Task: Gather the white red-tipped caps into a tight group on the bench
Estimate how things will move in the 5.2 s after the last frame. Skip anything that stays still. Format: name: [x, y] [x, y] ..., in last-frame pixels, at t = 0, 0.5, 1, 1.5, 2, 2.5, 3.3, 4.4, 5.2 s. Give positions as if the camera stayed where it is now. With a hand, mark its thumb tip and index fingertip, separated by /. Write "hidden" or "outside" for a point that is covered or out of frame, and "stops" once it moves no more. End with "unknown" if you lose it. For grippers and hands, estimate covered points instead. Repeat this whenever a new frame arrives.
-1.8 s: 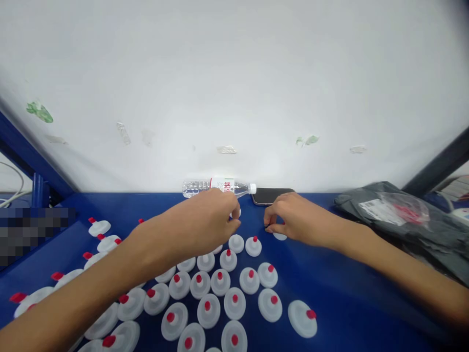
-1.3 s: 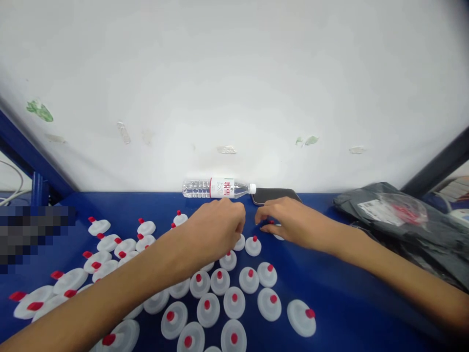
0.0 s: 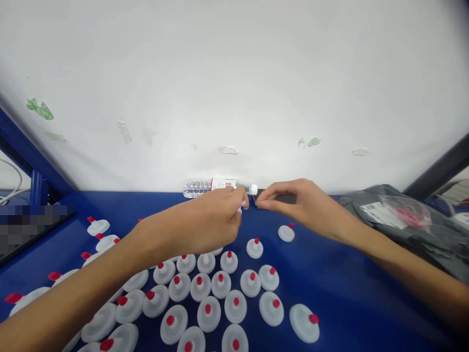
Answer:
white red-tipped cap: [240, 206] [239, 213] [242, 212] [247, 202] [254, 205] [262, 225] [261, 229] stops
white red-tipped cap: hidden hidden hidden hidden hidden hidden [262, 202] [261, 209] [257, 213]
left hand: [245, 212]/[244, 216] [254, 227]/[244, 228] [260, 231]/[249, 231] [255, 218]/[256, 178] [242, 213]/[249, 187] [220, 228]/[223, 230] [236, 201]/[232, 207] [226, 221]/[226, 231] [244, 209]/[251, 215]
right hand: [259, 203]/[257, 208] [251, 213]/[247, 218] [248, 217]/[250, 214] [253, 197]/[250, 199] [254, 198]/[251, 196] [257, 218]/[256, 223] [255, 210]/[254, 206] [254, 213]/[254, 211] [249, 220]/[247, 195]

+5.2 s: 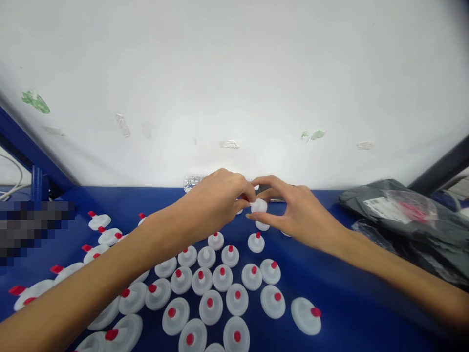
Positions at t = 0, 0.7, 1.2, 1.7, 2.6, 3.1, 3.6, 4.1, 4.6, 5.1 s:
left hand: [245, 203]/[252, 210] [224, 223]/[230, 229] [206, 205]/[217, 206] [210, 196]/[207, 203] [215, 193]/[220, 185] [223, 184]/[227, 163] [229, 182]/[224, 156] [209, 232]/[207, 235] [206, 218]/[208, 226] [206, 224]/[213, 232]
right hand: [250, 215]/[249, 189] [260, 201]/[250, 199] [238, 197]/[236, 197] [229, 210]/[229, 200] [228, 186]/[226, 183] [222, 171]/[225, 167] [224, 175]/[225, 173] [215, 214]/[223, 210] [233, 189]/[227, 193] [233, 191]/[226, 196]

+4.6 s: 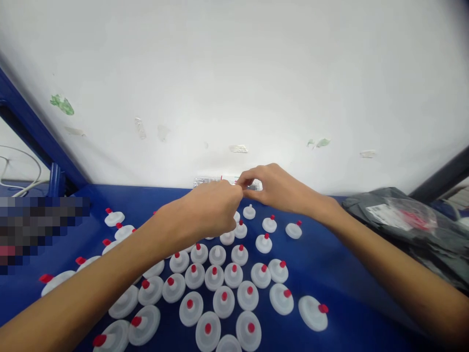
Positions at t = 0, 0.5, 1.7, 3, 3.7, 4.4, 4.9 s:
white red-tipped cap: [249, 212] [249, 212] [249, 212] [249, 212] [248, 216] [246, 223] [246, 223]
left hand: [219, 218]/[222, 225] [218, 224]/[225, 232] [214, 204]/[216, 210] [214, 216]/[225, 216] [221, 220]/[221, 217] unknown
right hand: [244, 192]/[238, 195] [243, 193]/[236, 198] [244, 196]/[245, 202] [249, 196]/[242, 195] [251, 215]/[248, 213] [302, 122]/[291, 129] unknown

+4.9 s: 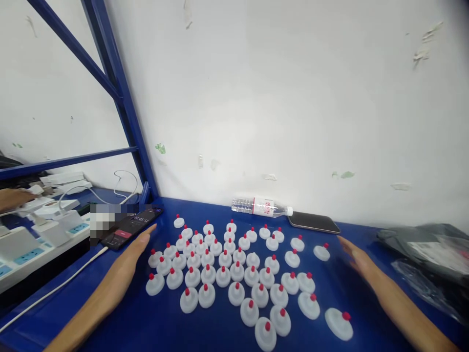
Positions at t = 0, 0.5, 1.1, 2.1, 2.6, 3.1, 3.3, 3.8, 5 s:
white red-tipped cap: [339, 324] [317, 341] [315, 335] [318, 342] stops
white red-tipped cap: [278, 295] [282, 300] [282, 296] [285, 305] stops
white red-tipped cap: [265, 334] [265, 339] [267, 344] stops
white red-tipped cap: [292, 259] [286, 249] hidden hidden hidden hidden hidden hidden hidden
white red-tipped cap: [321, 252] [293, 261] [293, 259] hidden hidden hidden hidden hidden hidden
white red-tipped cap: [297, 243] [279, 239] hidden hidden hidden hidden hidden hidden hidden
white red-tipped cap: [278, 236] [270, 231] [270, 229] hidden hidden hidden hidden hidden hidden
white red-tipped cap: [155, 285] [167, 286] [164, 293] [158, 302] [158, 306] stops
white red-tipped cap: [189, 300] [188, 303] [193, 314] [199, 329] [199, 336] stops
white red-tipped cap: [207, 295] [206, 298] [209, 296] [209, 301] [210, 306] stops
left hand: [148, 236]/[157, 227] [169, 221]/[178, 216] [196, 205]/[208, 210] [200, 200]/[204, 204] [201, 204]/[204, 206] [203, 206]/[206, 207] [204, 206]/[206, 207] [208, 207]/[209, 208] [213, 210]/[212, 210]

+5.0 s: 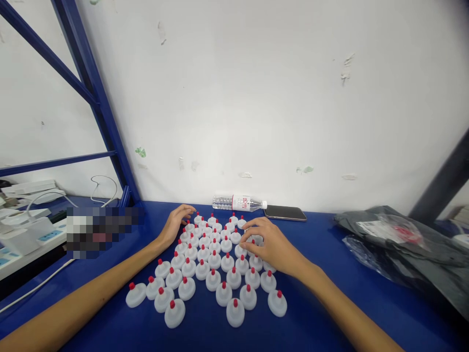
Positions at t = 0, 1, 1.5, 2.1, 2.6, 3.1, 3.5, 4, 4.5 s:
right hand: [241, 244]/[241, 247] [242, 242]/[241, 241] [222, 253]/[222, 245] [231, 257]/[235, 250] [239, 233]/[235, 231] [241, 246]/[238, 246] [239, 242]/[237, 237] [258, 220]/[259, 226] [258, 219]/[261, 229]

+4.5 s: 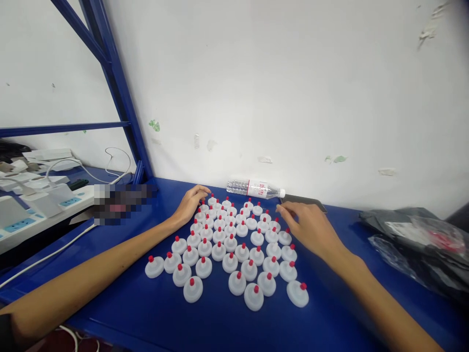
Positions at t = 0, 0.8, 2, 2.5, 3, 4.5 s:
left hand: [210, 189]/[209, 190] [211, 190]/[210, 191] [204, 190]/[213, 188] [201, 188]/[203, 193] [207, 209]/[209, 211] [200, 226]/[198, 240]
right hand: [279, 207]/[280, 217] [277, 220]/[279, 216] unknown

